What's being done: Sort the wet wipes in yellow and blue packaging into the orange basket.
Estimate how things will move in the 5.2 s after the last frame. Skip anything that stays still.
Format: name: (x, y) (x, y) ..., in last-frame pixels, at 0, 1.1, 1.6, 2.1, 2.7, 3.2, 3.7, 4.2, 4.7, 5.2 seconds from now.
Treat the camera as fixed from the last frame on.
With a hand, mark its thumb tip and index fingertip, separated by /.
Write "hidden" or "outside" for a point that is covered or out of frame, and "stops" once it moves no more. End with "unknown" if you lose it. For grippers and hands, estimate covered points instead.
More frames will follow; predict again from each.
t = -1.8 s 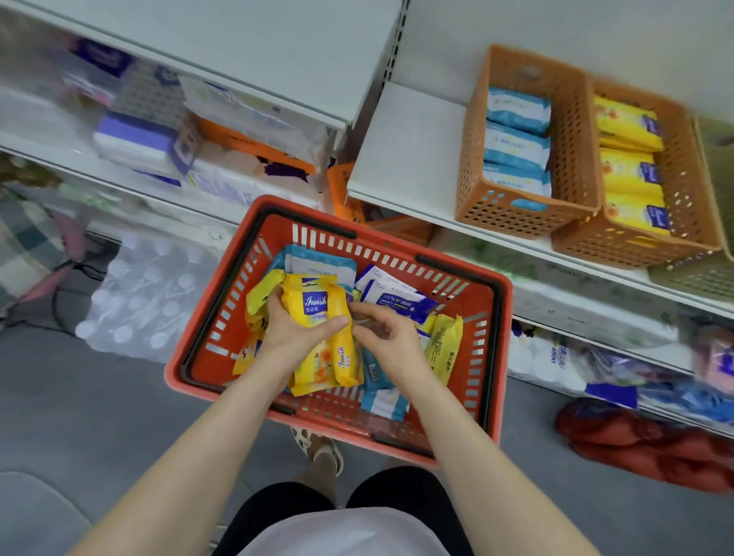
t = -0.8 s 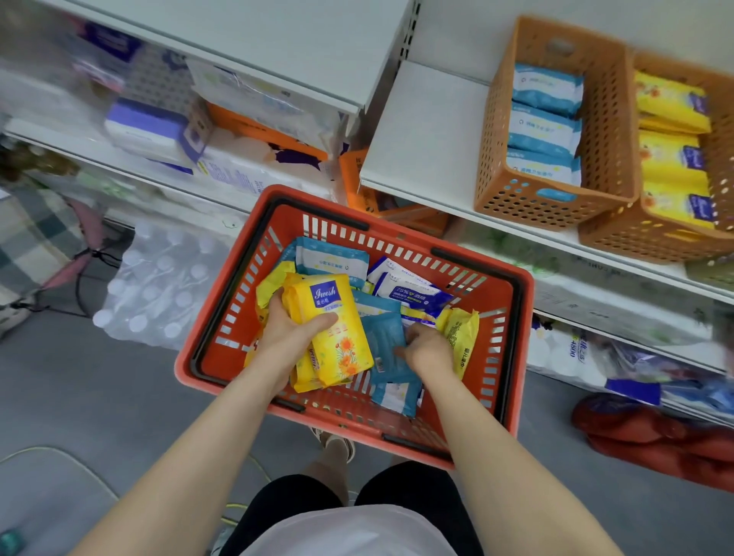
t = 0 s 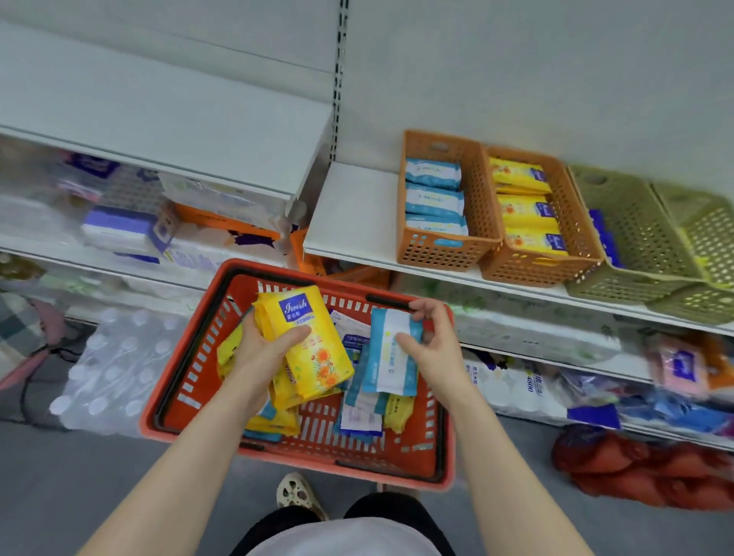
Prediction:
yellow floral wipes pack: (309, 342) (450, 281) (384, 210) (377, 193) (374, 194) (377, 188) (413, 198) (554, 223) (525, 207) (515, 199)
yellow floral wipes pack: (268, 327) (450, 317) (381, 244) (371, 217) (369, 215) (372, 212) (404, 225) (530, 230) (525, 209) (513, 205)
teal and white wipes pack: (393, 351) (554, 269) (510, 186) (432, 191) (436, 158) (421, 167) (435, 168) stops
left hand: (308, 327)/(272, 304) (472, 266)/(428, 246) (391, 194)/(369, 179) (383, 171)/(358, 161) (381, 172)/(355, 161) (383, 167)/(356, 154) (418, 142)/(378, 162) (539, 211)/(508, 190) (525, 191)/(492, 175) (515, 184)/(480, 171)
right hand: (399, 336)/(407, 311) (569, 268)/(556, 258) (523, 192)/(537, 169) (441, 195)/(449, 180) (458, 154)/(455, 141) (427, 178)/(433, 158) (428, 185)/(423, 194) (571, 191)/(568, 173) (556, 200)/(564, 193) (532, 208)/(540, 190)

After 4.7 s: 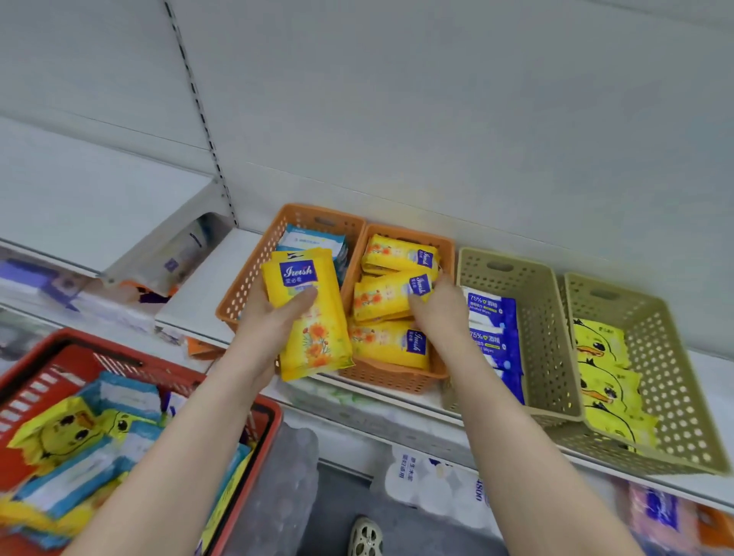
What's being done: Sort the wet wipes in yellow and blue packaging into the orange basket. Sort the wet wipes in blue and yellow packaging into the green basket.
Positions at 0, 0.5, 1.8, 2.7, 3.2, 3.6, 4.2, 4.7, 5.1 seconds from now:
yellow floral wipes pack: (310, 313) (308, 306) (418, 292) (383, 330) (392, 333) stops
yellow floral wipes pack: hidden (283, 339) (300, 287) (310, 311) (339, 323) (399, 299) (404, 247) stops
left hand: (316, 291)/(296, 268) (314, 281)/(293, 261) (303, 278)/(290, 264) (304, 302)/(295, 290) (333, 307)/(333, 293) (366, 308)/(363, 283) (390, 269)/(385, 238) (392, 267)/(389, 237) (350, 288)/(358, 264)
right hand: (413, 293)/(432, 284) (392, 298)/(411, 278) (447, 276)/(457, 275) (413, 323)/(419, 317) (395, 275)/(389, 266) (424, 275)/(432, 271) (425, 249)/(439, 253) (423, 258)/(427, 237) (411, 277)/(413, 259)

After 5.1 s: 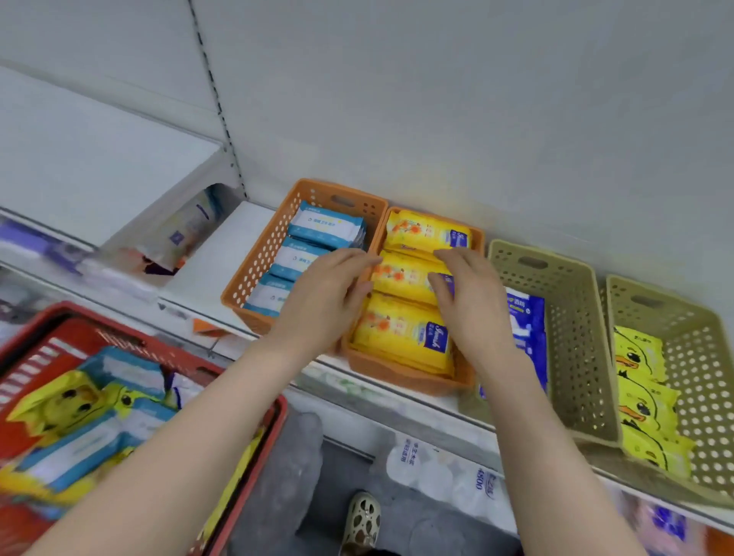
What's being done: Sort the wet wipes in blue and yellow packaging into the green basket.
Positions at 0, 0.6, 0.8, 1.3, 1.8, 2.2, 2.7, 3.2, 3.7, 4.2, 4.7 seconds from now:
yellow duck wipes pack: (230, 486) (230, 486) (221, 513) (151, 456) (101, 440) (102, 433) (63, 477) (58, 476) (74, 452) (76, 444) (62, 441)
blue and white alcohol wipes pack: hidden (212, 405) (212, 405) (212, 405) (194, 416) (108, 438) (84, 451) (78, 450) (69, 462) (70, 384) (56, 442)
blue and white alcohol wipes pack: hidden (177, 389) (177, 389) (177, 389) (182, 411) (98, 380) (94, 393) (84, 393) (66, 368) (60, 363) (49, 352)
blue and white alcohol wipes pack: hidden (158, 522) (158, 522) (158, 522) (158, 522) (158, 522) (158, 522) (54, 495) (11, 545) (17, 509) outside
teal and white wipes pack: hidden (90, 497) (90, 497) (90, 497) (90, 497) (90, 497) (151, 488) (97, 463) (58, 489) (56, 427) (13, 401)
teal and white wipes pack: hidden (117, 439) (117, 439) (117, 439) (117, 439) (117, 439) (117, 439) (129, 395) (94, 399) (96, 365) (65, 356)
left hand: (367, 284)/(378, 258) (76, 468)/(93, 432) (68, 479)/(88, 440) (120, 499)/(134, 437) (63, 420)/(66, 403) (69, 393)/(92, 398) (83, 426)/(85, 408) (73, 423)/(82, 409) (80, 395)/(95, 384) (76, 393)/(86, 378) (56, 383)/(72, 368)
right hand: (435, 275)/(439, 254) (197, 485)/(198, 448) (213, 472)/(239, 439) (117, 455)/(122, 440) (202, 430)/(213, 411) (89, 429)/(98, 436) (161, 489)/(196, 435) (114, 445)/(127, 437) (72, 468)/(100, 465) (65, 484)/(119, 445) (41, 415)/(46, 415)

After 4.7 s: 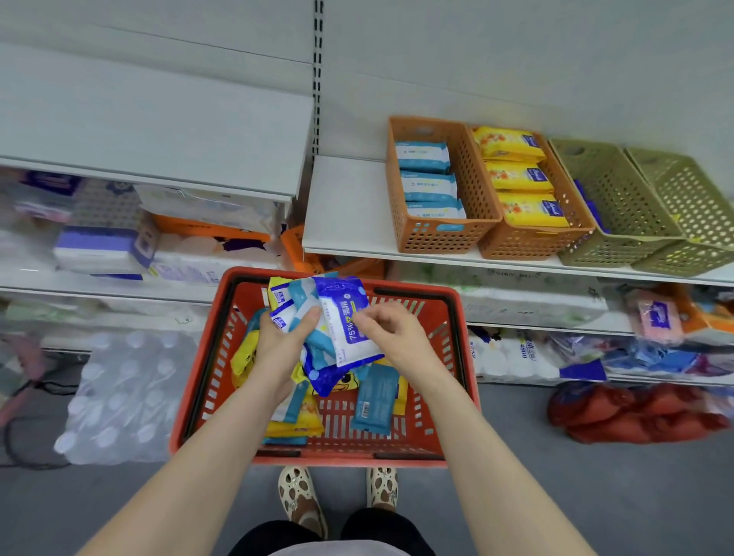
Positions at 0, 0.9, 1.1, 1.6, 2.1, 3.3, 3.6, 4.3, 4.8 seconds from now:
yellow duck wipes pack: (298, 373) (416, 295) (503, 274) (552, 220) (543, 181) hidden hidden (496, 190) (500, 204)
blue and white alcohol wipes pack: (312, 365) (430, 292) (514, 269) (560, 215) (549, 180) (588, 178) (552, 177) (503, 184) (507, 197)
blue and white alcohol wipes pack: (280, 296) (398, 215) (478, 194) (526, 150) (518, 114) (561, 122) (512, 125) (458, 128) (457, 142)
blue and white alcohol wipes pack: (349, 322) (558, 247) (638, 234) (661, 185) (590, 170) hidden hidden (581, 177) (581, 177)
teal and white wipes pack: (312, 321) (474, 258) (560, 231) (602, 177) (584, 140) (615, 139) (610, 140) (578, 146) (556, 144)
teal and white wipes pack: (300, 292) (439, 211) (520, 185) (566, 140) (553, 106) (593, 141) (552, 132) (499, 135) (499, 147)
left hand: (317, 308)/(299, 305) (439, 237)/(423, 225) (524, 211)/(506, 199) (582, 158)/(541, 157) (563, 123)/(535, 122) (615, 140)/(573, 135) (564, 140)/(534, 135) (510, 141)/(480, 136) (508, 156)/(484, 147)
right hand: (349, 319)/(350, 319) (569, 244)/(568, 236) (646, 225)/(646, 221) (660, 189)/(651, 176) (584, 181)/(588, 178) (618, 137)/(613, 140) (614, 139)/(618, 131) (590, 130)/(582, 137) (574, 133)/(573, 127)

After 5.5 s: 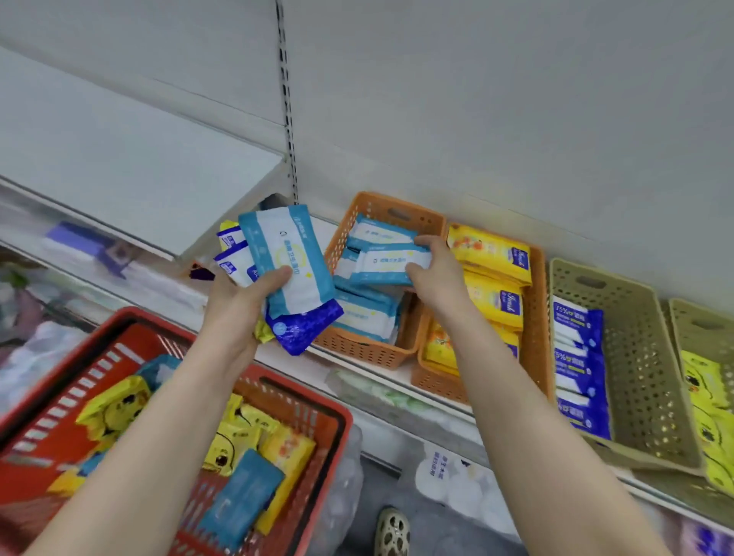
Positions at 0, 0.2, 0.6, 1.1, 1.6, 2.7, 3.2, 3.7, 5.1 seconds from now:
yellow duck wipes pack: (264, 330) (235, 325) (247, 329) (257, 340) (237, 348) (340, 363) (485, 368) (500, 363) (532, 329)
blue and white alcohol wipes pack: (292, 321) (266, 319) (279, 326) (287, 308) (270, 316) (429, 329) (576, 357) (550, 356) (553, 357)
blue and white alcohol wipes pack: (232, 237) (212, 231) (229, 237) (261, 248) (237, 258) (365, 313) (519, 316) (531, 312) (568, 406)
teal and white wipes pack: (390, 264) (366, 270) (360, 267) stops
teal and white wipes pack: (288, 259) (278, 261) (292, 268) (344, 266) (361, 301) hidden (331, 298) stops
left hand: (288, 273)/(274, 251) (265, 271)/(256, 247) (279, 277)/(265, 255) (269, 273)/(271, 267) (244, 288)/(239, 286) (364, 296)/(356, 280) (505, 307)/(490, 290) (514, 303)/(507, 286) (521, 318)/(519, 295)
right hand: (413, 263)/(416, 236) (375, 273)/(395, 250) (374, 268)/(387, 254) (341, 259)/(343, 253) (355, 292)/(348, 275) (444, 310)/(442, 302) (598, 343)/(585, 326) (556, 371)/(551, 333) (564, 410)/(563, 381)

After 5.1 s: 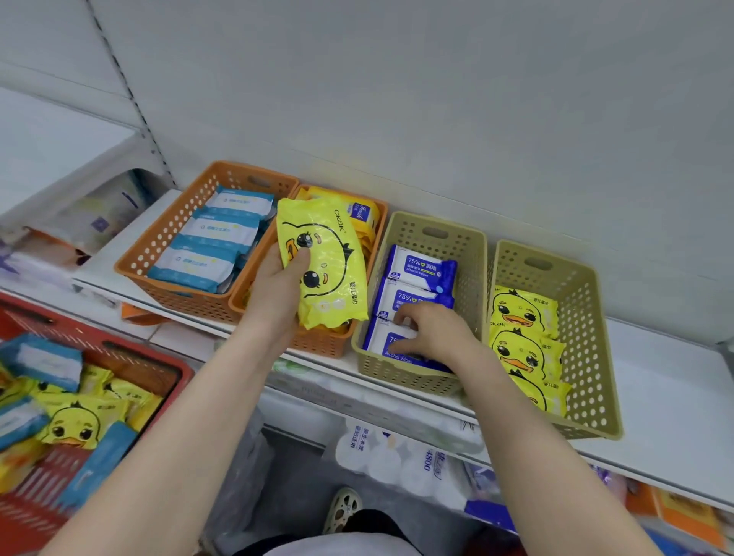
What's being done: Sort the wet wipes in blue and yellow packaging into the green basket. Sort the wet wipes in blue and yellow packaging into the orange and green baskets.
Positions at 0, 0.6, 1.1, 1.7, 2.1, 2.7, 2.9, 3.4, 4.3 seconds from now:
yellow duck wipes pack: (322, 261) (333, 256) (413, 268) (537, 324) (551, 293) (518, 296) (517, 298) (534, 297) hidden
left hand: (304, 250)/(309, 231) (316, 247)/(318, 228) (373, 255)/(370, 250) (493, 313)/(491, 289) (539, 331)/(532, 296) (504, 339)/(508, 289) (502, 339)/(507, 290) (529, 313)/(535, 284) (24, 500)/(24, 463)
right hand: (391, 346)/(399, 322) (371, 259)/(370, 264) (439, 261)/(447, 243) (573, 326)/(592, 312) (579, 283)/(582, 269) (544, 318)/(533, 291) (544, 323)/(534, 294) (548, 311)/(537, 276) (137, 454)/(137, 426)

